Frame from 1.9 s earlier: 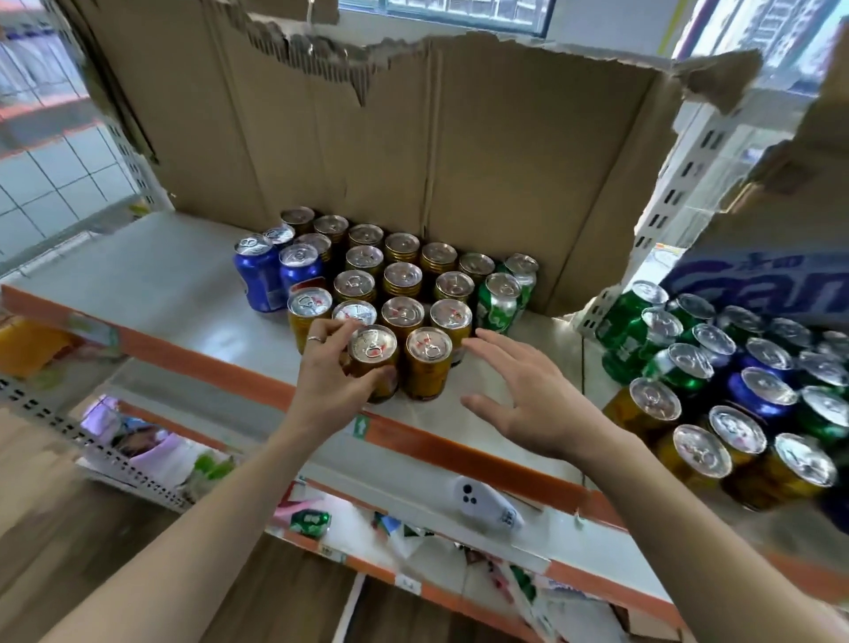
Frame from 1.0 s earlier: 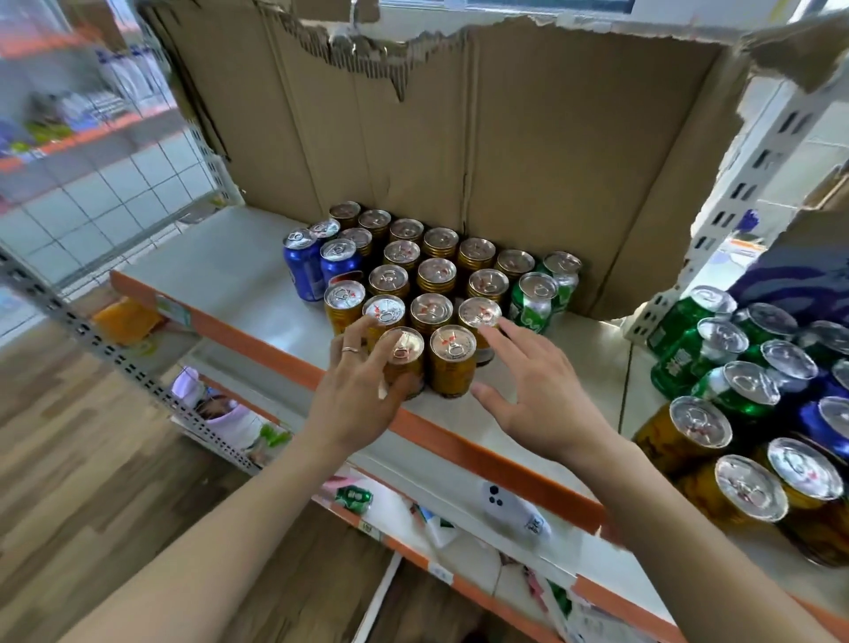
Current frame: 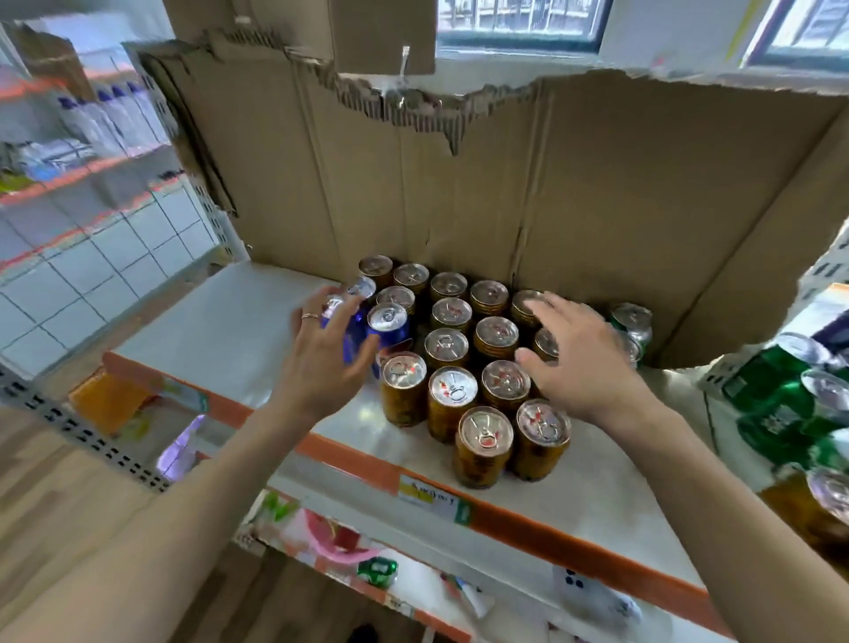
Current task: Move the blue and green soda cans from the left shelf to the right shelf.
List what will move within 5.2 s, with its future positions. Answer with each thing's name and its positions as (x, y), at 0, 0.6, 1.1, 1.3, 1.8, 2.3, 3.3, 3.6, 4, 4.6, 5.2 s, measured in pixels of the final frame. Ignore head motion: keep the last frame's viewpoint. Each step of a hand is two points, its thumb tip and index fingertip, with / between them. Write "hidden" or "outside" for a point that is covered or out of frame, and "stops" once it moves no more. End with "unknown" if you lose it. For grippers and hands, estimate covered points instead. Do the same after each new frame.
blue Pepsi can: (341, 325) (341, 322) (363, 246) (403, 243) (527, 383) (662, 558) outside outside outside outside hidden
green Sprite can: (627, 347) (610, 374) (617, 366) (642, 332) (671, 508) outside hidden outside outside outside outside
left hand: (372, 339)/(354, 301) (350, 332)/(335, 285) (370, 233)/(343, 207) (404, 219)/(398, 217) (554, 321)/(569, 372) (706, 481)/(722, 548) outside outside outside outside unknown
right hand: (520, 348)/(530, 295) (596, 384)/(639, 340) (596, 381)/(643, 327) (621, 335)/(714, 290) (645, 494)/(744, 470) outside unknown

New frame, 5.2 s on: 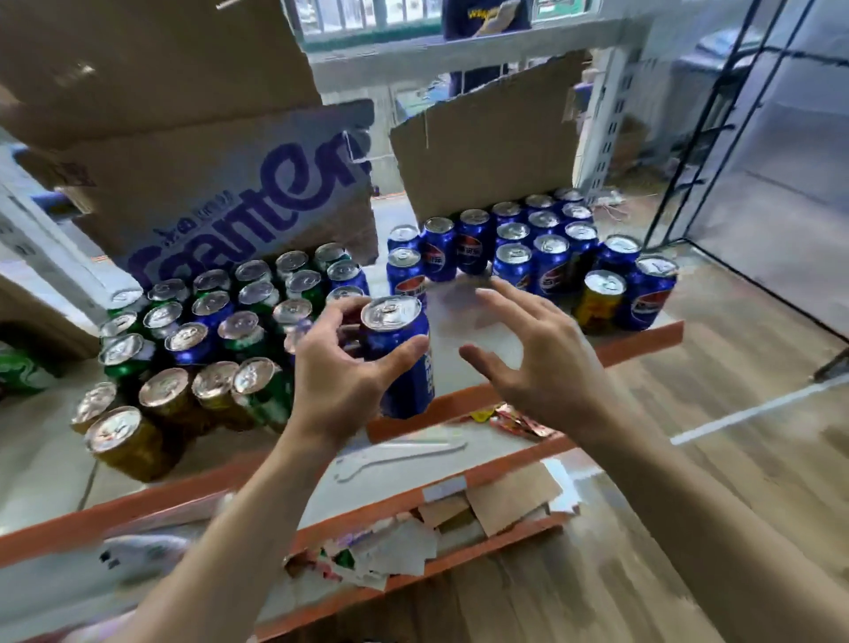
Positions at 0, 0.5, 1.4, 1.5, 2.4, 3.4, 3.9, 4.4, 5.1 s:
blue Pepsi can: (399, 355) (472, 313) (470, 263) stops
gold Red Bull can: (598, 300) (598, 300) (598, 300) (598, 300) (588, 307) (342, 372) (38, 526) outside outside
left hand: (428, 345)/(384, 301) (501, 301)/(470, 275) (490, 254)/(469, 241) (492, 252)/(469, 240) (496, 272)/(465, 243) (260, 455)/(212, 428) outside outside outside
right hand: (461, 347)/(479, 287) (578, 319)/(590, 264) (568, 278)/(569, 244) (569, 283)/(569, 251) (603, 297)/(589, 278) (334, 363)/(303, 314) outside outside outside

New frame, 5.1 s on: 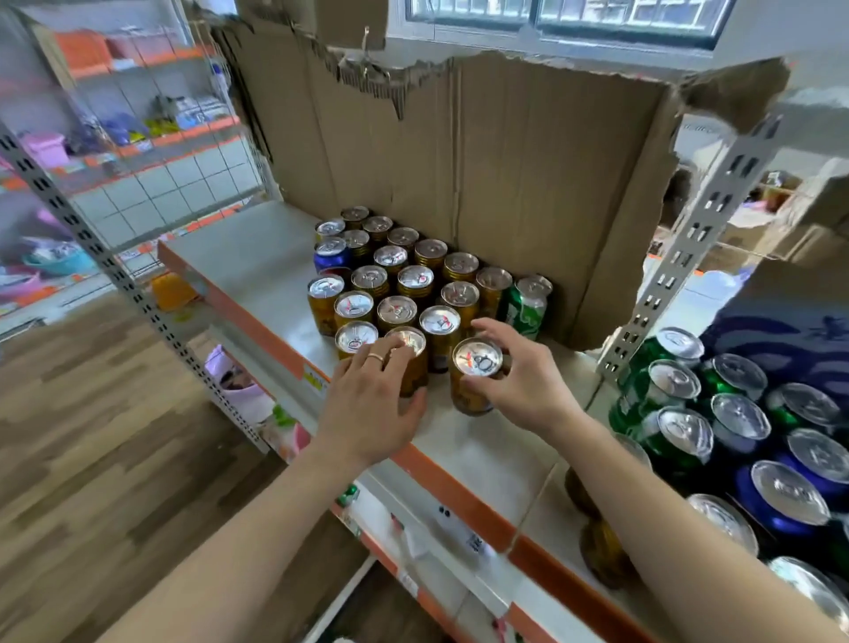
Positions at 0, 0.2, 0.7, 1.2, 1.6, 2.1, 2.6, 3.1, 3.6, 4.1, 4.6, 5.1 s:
gold Red Bull can: (475, 375) (462, 375) (455, 373) stops
blue Pepsi can: (330, 256) (330, 256) (330, 256) (331, 254) (328, 253) (365, 207) (501, 340) (675, 554) outside (611, 593) (616, 594) outside
green Sprite can: (528, 306) (528, 306) (528, 306) (527, 311) (526, 316) (520, 261) (609, 418) outside outside (728, 631) (736, 642) hidden
left hand: (419, 391)/(404, 356) (410, 377)/(401, 343) (391, 325)/(389, 303) (343, 260)/(324, 239) (341, 257)/(338, 245) (370, 168)/(382, 184) (527, 307)/(541, 308) (755, 554)/(729, 486) outside/(645, 554) (673, 604)/(630, 532) (684, 621)/(643, 534) outside
right hand: (465, 383)/(473, 321) (455, 382)/(461, 324) (452, 340)/(468, 302) (508, 321)/(551, 285) (505, 317)/(544, 294) (504, 249)/(558, 220) (596, 412)/(697, 375) outside outside outside/(773, 581) outside/(793, 572) outside

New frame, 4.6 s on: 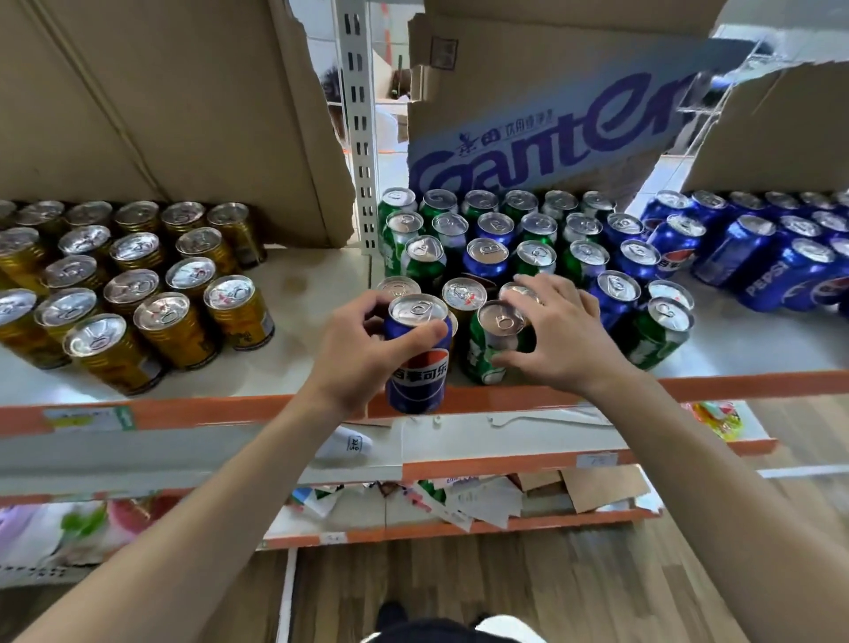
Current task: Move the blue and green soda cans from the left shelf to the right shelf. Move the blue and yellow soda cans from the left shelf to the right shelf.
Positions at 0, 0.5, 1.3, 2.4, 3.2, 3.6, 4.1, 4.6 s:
blue Pepsi can: (418, 353) (619, 339) outside outside outside stops
green Sprite can: (495, 342) hidden hidden hidden hidden hidden (474, 345) (474, 345)
left hand: (450, 330)/(418, 311) (649, 316)/(607, 277) outside outside outside outside outside/(847, 281) (779, 332)/(710, 304)
right hand: (490, 356)/(502, 287) (672, 344)/(682, 286) outside outside outside outside outside (781, 318)/(752, 273)

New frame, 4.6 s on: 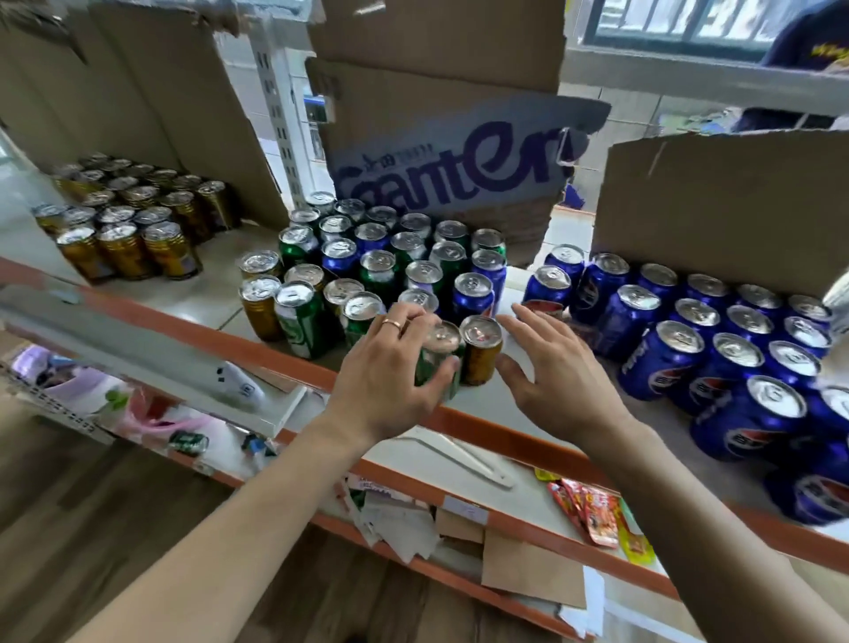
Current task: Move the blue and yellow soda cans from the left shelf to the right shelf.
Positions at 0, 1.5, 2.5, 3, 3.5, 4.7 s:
blue Pepsi can: (418, 305) (419, 311) (551, 346) (660, 401) (691, 399) hidden
gold Red Bull can: (479, 349) (487, 336) (669, 375) (795, 415) (807, 410) (186, 281)
left hand: (452, 357)/(435, 323) (427, 313)/(416, 279) (569, 346)/(562, 310) (683, 409)/(669, 371) (713, 405)/(685, 355) (79, 317)/(81, 289)
right hand: (496, 356)/(498, 310) (473, 352)/(490, 314) (653, 384)/(715, 323) (787, 428)/(842, 360) (812, 416)/(847, 350) (155, 297)/(180, 224)

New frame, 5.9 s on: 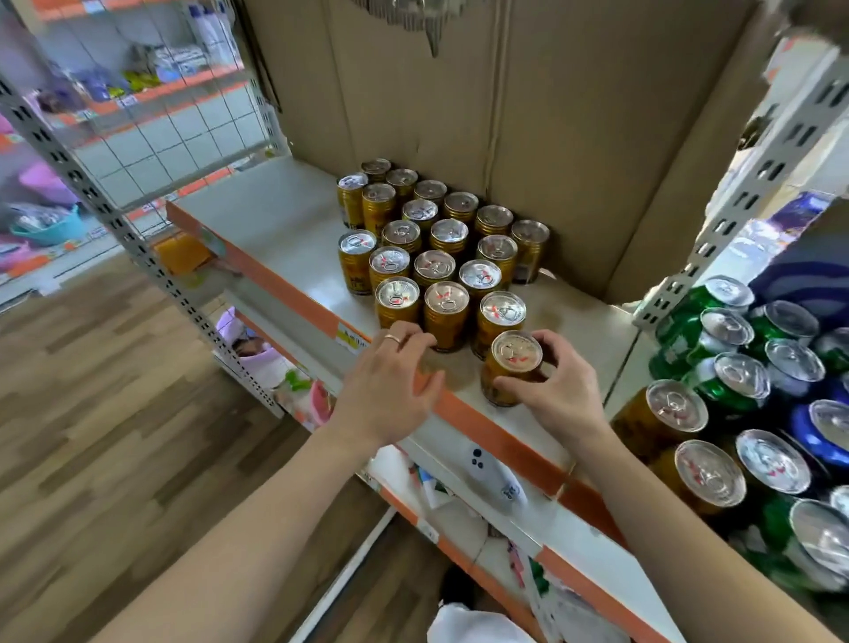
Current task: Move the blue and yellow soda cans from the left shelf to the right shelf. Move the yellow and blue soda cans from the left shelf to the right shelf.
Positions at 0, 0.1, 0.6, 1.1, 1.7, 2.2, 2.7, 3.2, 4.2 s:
gold Red Bull can: (659, 418) (659, 418) (659, 418) (659, 418) (659, 418) (665, 414) (740, 304) (778, 327) outside
left hand: (442, 372)/(431, 344) (446, 368)/(436, 342) (511, 400)/(517, 359) (630, 485)/(643, 432) (710, 435)/(714, 383) (658, 449)/(675, 373) (783, 304)/(714, 265) (818, 250)/(835, 293) outside
right hand: (496, 388)/(521, 341) (495, 386)/(523, 338) (555, 412)/(598, 356) (777, 542)/outside outside outside outside outside unknown

